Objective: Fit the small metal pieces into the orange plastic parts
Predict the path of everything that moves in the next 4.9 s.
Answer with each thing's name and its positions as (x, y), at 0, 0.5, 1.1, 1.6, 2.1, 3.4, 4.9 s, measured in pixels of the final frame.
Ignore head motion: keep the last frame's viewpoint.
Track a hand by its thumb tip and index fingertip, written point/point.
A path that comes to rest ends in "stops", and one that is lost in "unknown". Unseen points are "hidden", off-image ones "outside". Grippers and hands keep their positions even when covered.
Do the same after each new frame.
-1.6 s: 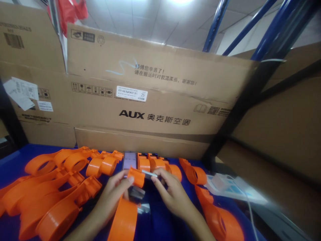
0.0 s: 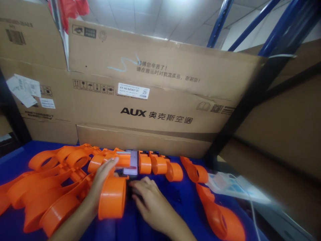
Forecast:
orange plastic tape dispenser body: hidden (120, 194) (130, 204) (137, 210) (132, 212) (125, 211) (127, 212)
small silver metal blade: hidden hidden (134, 162) (142, 169) (135, 168) (131, 164) (132, 165)
black plastic strip: hidden hidden (153, 166) (143, 175) (135, 173) (131, 169) (132, 169)
right hand: (137, 194)/(130, 185) (137, 201)/(133, 194) (155, 172)/(154, 165) (150, 181)/(146, 173) (158, 176)/(152, 169) (150, 191)/(147, 188) (151, 181)/(150, 170)

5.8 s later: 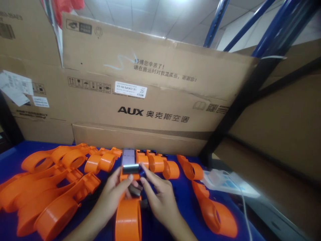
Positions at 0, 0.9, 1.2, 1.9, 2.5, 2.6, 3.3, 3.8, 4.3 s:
orange plastic tape dispenser body: (129, 211) (129, 209) (131, 215) (127, 225) (118, 213) (118, 213) (124, 219) (127, 205) (131, 199)
small blue plastic cap: (142, 171) (139, 171) (144, 176) (138, 185) (118, 168) (118, 168) (129, 178) (121, 166) (123, 170)
left hand: (133, 174)/(134, 171) (132, 172)/(133, 169) (139, 179)/(141, 170) (143, 187)/(147, 175) (118, 166)/(132, 162) (118, 165)/(132, 162) (129, 175)/(138, 169) (123, 166)/(134, 164) unknown
right hand: (143, 179)/(141, 162) (144, 182)/(139, 177) (150, 174)/(148, 162) (141, 181)/(143, 174) (152, 208)/(140, 197) (155, 205)/(145, 200) (158, 174)/(156, 174) (149, 169)/(142, 163) (150, 170)/(146, 161)

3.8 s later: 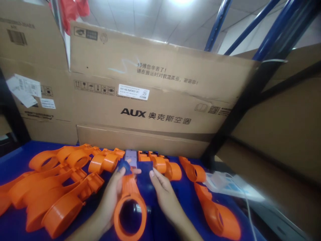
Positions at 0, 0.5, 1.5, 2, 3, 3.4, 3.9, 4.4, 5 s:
orange plastic tape dispenser body: (130, 204) (134, 199) (143, 188) (135, 176) (144, 210) (137, 184) (180, 160) (190, 163) (188, 167)
small blue plastic cap: (124, 167) (126, 170) (130, 178) hidden hidden hidden hidden hidden hidden
long blue plastic cover: (152, 170) (151, 169) (150, 178) (145, 184) (139, 184) (131, 167) (168, 143) (184, 153) hidden
right hand: (152, 170)/(145, 164) (152, 171)/(149, 161) (148, 188)/(148, 168) (143, 192)/(144, 167) (153, 185)/(142, 181) (143, 214)/(146, 171) (188, 163)/(184, 162) (189, 159)/(194, 166) (185, 163)/(190, 160)

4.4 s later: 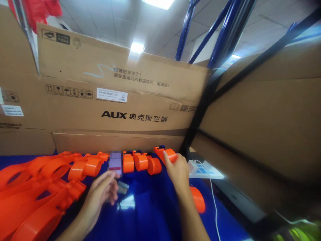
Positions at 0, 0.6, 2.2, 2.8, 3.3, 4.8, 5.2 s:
orange plastic tape dispenser body: (167, 155) (166, 159) (165, 164) stops
orange plastic tape dispenser body: (197, 199) (197, 199) (131, 184) (105, 192) hidden (111, 200) (110, 201)
left hand: (114, 172)/(118, 176) (115, 173)/(120, 177) (118, 177)/(122, 168) (103, 164)/(106, 178) unknown
right hand: (166, 152)/(170, 157) (164, 156)/(168, 153) (130, 185)/(130, 182) (128, 183)/(128, 185) (125, 201)/(123, 201) (131, 165)/(134, 157) (131, 165)/(132, 159)

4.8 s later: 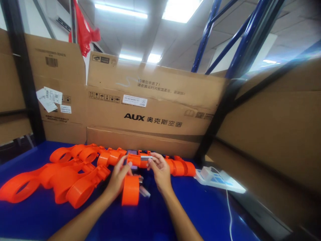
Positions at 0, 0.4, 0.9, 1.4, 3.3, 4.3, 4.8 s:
orange plastic tape dispenser body: (131, 184) (131, 185) (128, 184) (133, 187) (121, 172) (123, 173) (125, 176)
small silver metal blade: (146, 158) (146, 157) (147, 159) (144, 156) (126, 149) (128, 150) (129, 150)
left hand: (131, 162)/(130, 157) (131, 160)/(131, 158) (131, 159)/(131, 164) (133, 161)/(134, 156) (121, 151)/(117, 159) (124, 153)/(120, 161) (126, 154)/(125, 160)
right hand: (149, 159)/(151, 154) (149, 159)/(150, 155) (150, 160)/(150, 157) (148, 160)/(148, 155) (127, 184)/(125, 178) (126, 185)/(123, 178) (147, 163)/(148, 162)

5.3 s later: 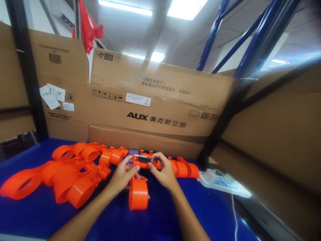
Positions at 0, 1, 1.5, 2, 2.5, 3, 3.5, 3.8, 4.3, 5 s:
orange plastic tape dispenser body: (138, 189) (132, 190) (133, 190) (132, 189) (132, 188) (132, 189) (133, 190) (133, 190) (134, 188) (134, 187)
small silver metal blade: (142, 156) (136, 157) (136, 157) (135, 156) (135, 157) (136, 157) (136, 158) (136, 157) stops
black plastic strip: (144, 160) (136, 160) (136, 161) (135, 159) (135, 160) (136, 161) (136, 161) (136, 160) stops
small blue plastic cap: hidden hidden hidden hidden (151, 157) (148, 159) (151, 160) (148, 159) (144, 160) (142, 160)
right hand: (151, 161)/(152, 160) (152, 174)/(150, 175) unknown

